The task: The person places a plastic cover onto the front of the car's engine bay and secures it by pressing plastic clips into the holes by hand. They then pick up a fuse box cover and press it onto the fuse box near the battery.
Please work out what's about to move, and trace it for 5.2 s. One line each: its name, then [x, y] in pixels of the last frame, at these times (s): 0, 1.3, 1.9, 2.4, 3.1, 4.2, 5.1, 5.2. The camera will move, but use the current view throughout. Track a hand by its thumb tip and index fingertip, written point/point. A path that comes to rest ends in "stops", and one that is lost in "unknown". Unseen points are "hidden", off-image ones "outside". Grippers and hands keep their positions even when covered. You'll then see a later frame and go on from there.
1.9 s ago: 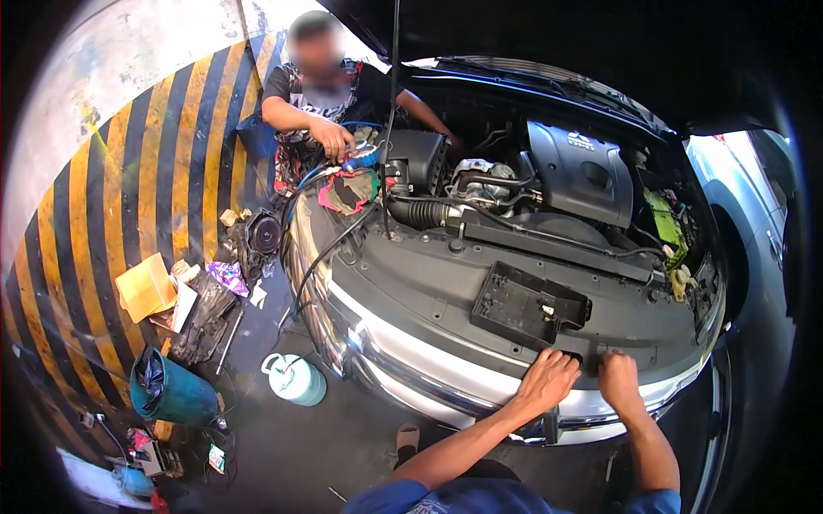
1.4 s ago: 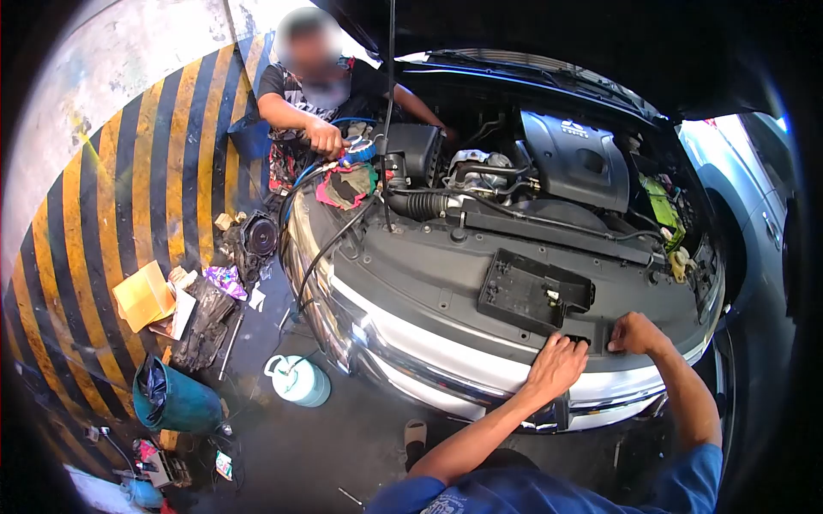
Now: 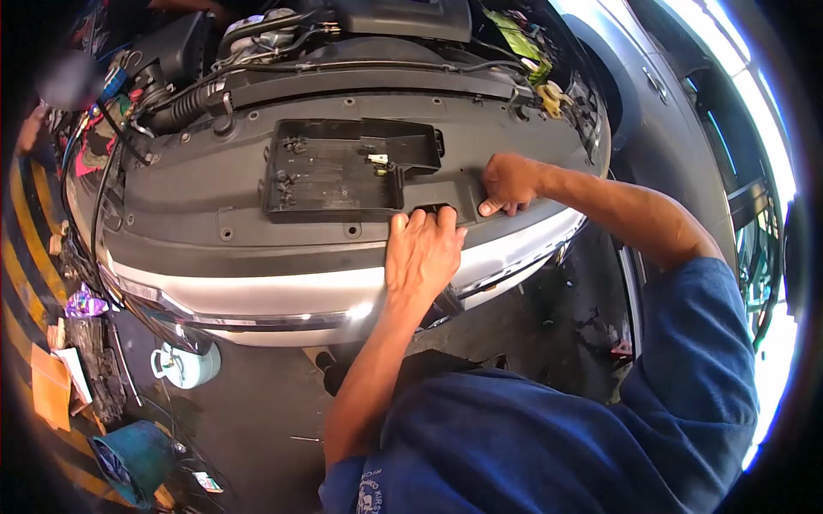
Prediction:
black plastic fuse box cover: [347, 167] [347, 167] [355, 168] [443, 144] [499, 138] stops
small black plastic clip: hidden hidden hidden [508, 228] [426, 233] [345, 241] [345, 247] [345, 248]
left hand: [462, 232]/[446, 225] [255, 231]/[234, 190] [288, 222]/[277, 177] [390, 173]/[384, 138] [387, 200]/[378, 156] [316, 248]/[291, 210] [317, 249]/[289, 216] [317, 253]/[289, 220]
right hand: [477, 216]/[500, 205] [290, 192]/[290, 163] [321, 157]/[316, 136] [521, 231]/[511, 211] [431, 232]/[421, 220] [353, 243]/[358, 228] [353, 231]/[362, 229] [351, 235]/[361, 230]

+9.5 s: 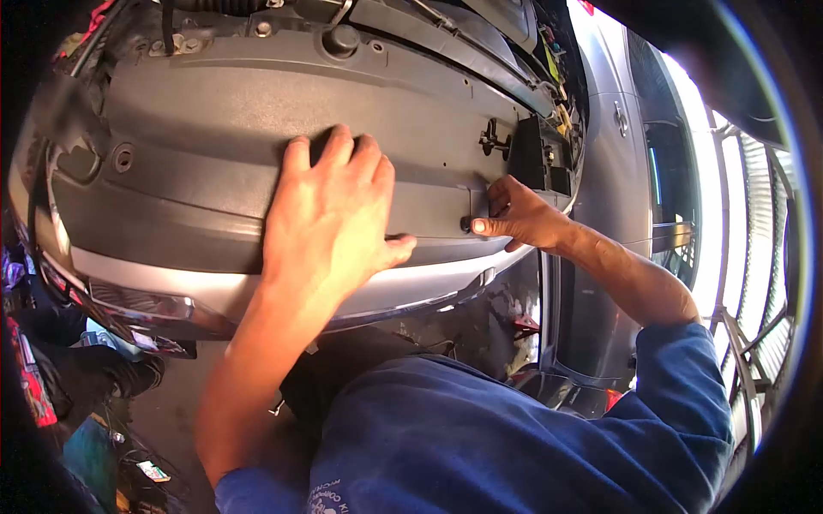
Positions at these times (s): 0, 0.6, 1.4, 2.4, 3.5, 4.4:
small black plastic clip: [468, 225] [466, 232] [525, 216] stops
small black plastic clip: hidden hidden hidden [551, 149] [432, 206] [354, 212]
left hand: [395, 235]/[371, 167] [397, 229]/[384, 160] [392, 239]/[396, 158] [521, 204]/[526, 179] [453, 214]/[446, 205] [309, 235]/[285, 151]
right hand: [470, 228]/[489, 196] [464, 227]/[490, 192] [543, 160]/[544, 150] [555, 155]/[555, 147] [459, 232]/[449, 188] [364, 223]/[366, 195]

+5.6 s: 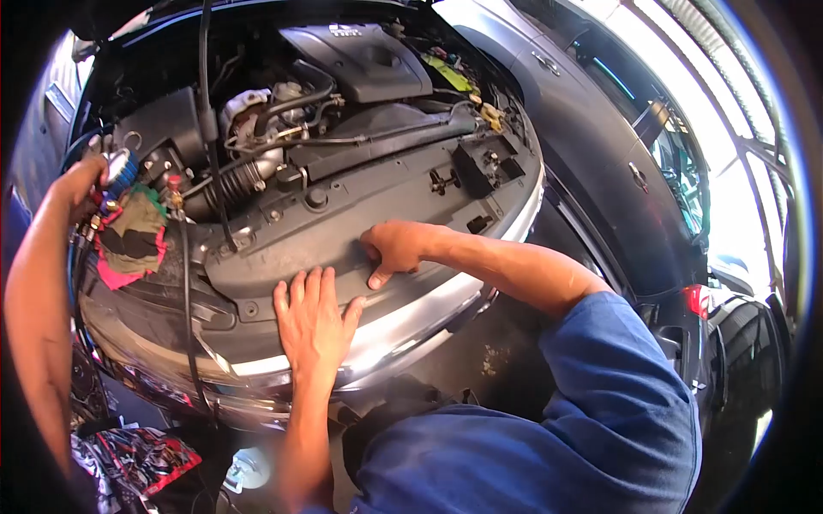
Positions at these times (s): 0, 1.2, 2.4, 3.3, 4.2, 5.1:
small black plastic clip: hidden hidden [468, 262] [252, 318] [244, 303] [244, 310]
left hand: [358, 301]/[325, 270] [314, 295]/[304, 283] [482, 263]/[467, 244] [259, 326]/[240, 303] [260, 332]/[229, 292] [260, 336]/[224, 299]
right hand: [373, 289]/[379, 260] [490, 159]/[487, 159] [474, 248]/[467, 248] [258, 316]/[252, 311] [253, 305]/[249, 294] [248, 306]/[241, 301]

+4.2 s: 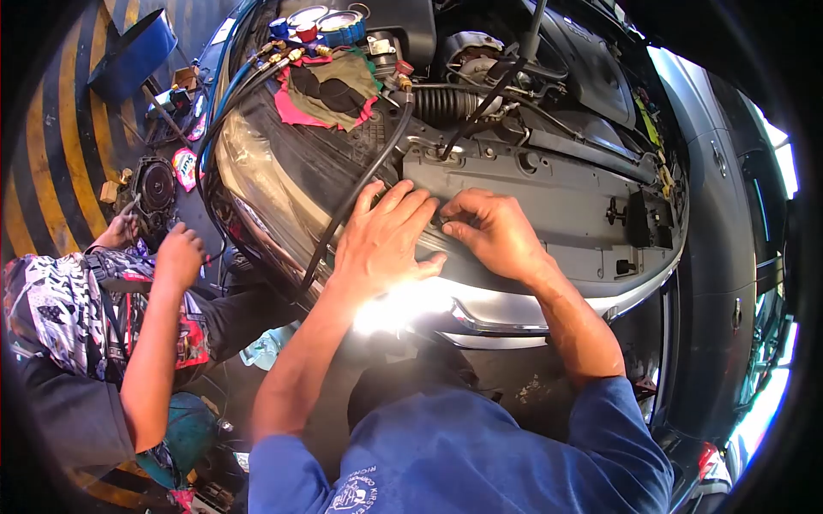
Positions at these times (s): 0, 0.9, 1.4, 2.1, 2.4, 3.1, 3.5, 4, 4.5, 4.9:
small black plastic clip: hidden hidden hidden hidden hidden hidden [618, 209] [415, 140] [418, 150] [419, 149]
left hand: [435, 255]/[429, 202] [434, 259]/[421, 204] [434, 263]/[424, 188] [430, 251]/[436, 200] [436, 232]/[432, 192] [452, 231]/[440, 199] [446, 229]/[434, 199] [419, 225]/[406, 188] [423, 237]/[410, 193] [423, 235]/[407, 199]
right hand: [450, 228]/[452, 215] [444, 225]/[438, 217] [432, 234]/[444, 225] [650, 225]/[654, 216] [655, 226]/[661, 227] [673, 212]/[671, 204] [621, 218]/[620, 206] [435, 142]/[428, 132] [424, 152]/[426, 146] [423, 152]/[427, 145]

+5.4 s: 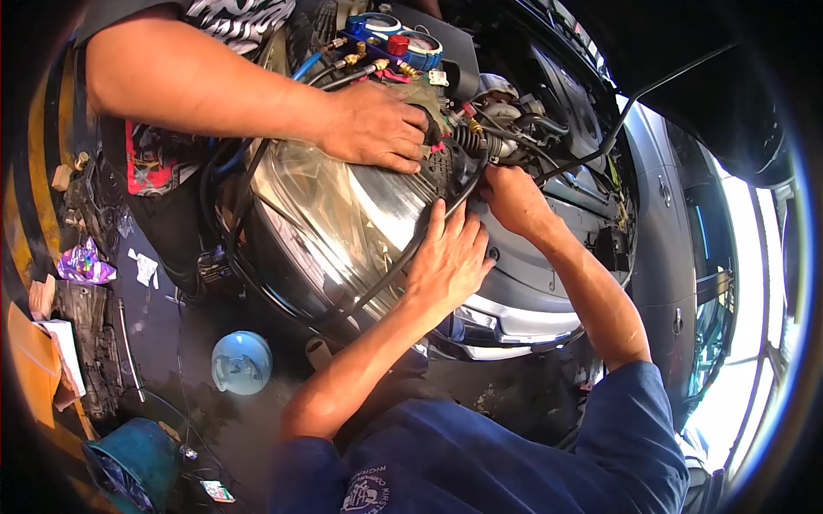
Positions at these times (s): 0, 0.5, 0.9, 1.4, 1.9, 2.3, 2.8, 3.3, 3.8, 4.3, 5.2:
small black plastic clip: hidden hidden hidden hidden hidden hidden hidden hidden hidden [614, 258] [635, 251]
left hand: [490, 261]/[476, 228] [489, 260]/[472, 225] [489, 260]/[471, 227] [488, 260]/[469, 227] [488, 260]/[470, 226] [488, 261]/[470, 227] [491, 262]/[477, 226] [490, 259]/[492, 223] [514, 259]/[502, 239] stops
right hand: [486, 192]/[491, 186] [484, 192]/[487, 185] [481, 190]/[485, 184] [484, 191]/[486, 186] [479, 190]/[483, 187] [488, 185]/[487, 182] [481, 209]/[479, 200] [608, 263]/[610, 248] [619, 267]/[620, 261] [615, 263]/[617, 255] [635, 253]/[636, 248]

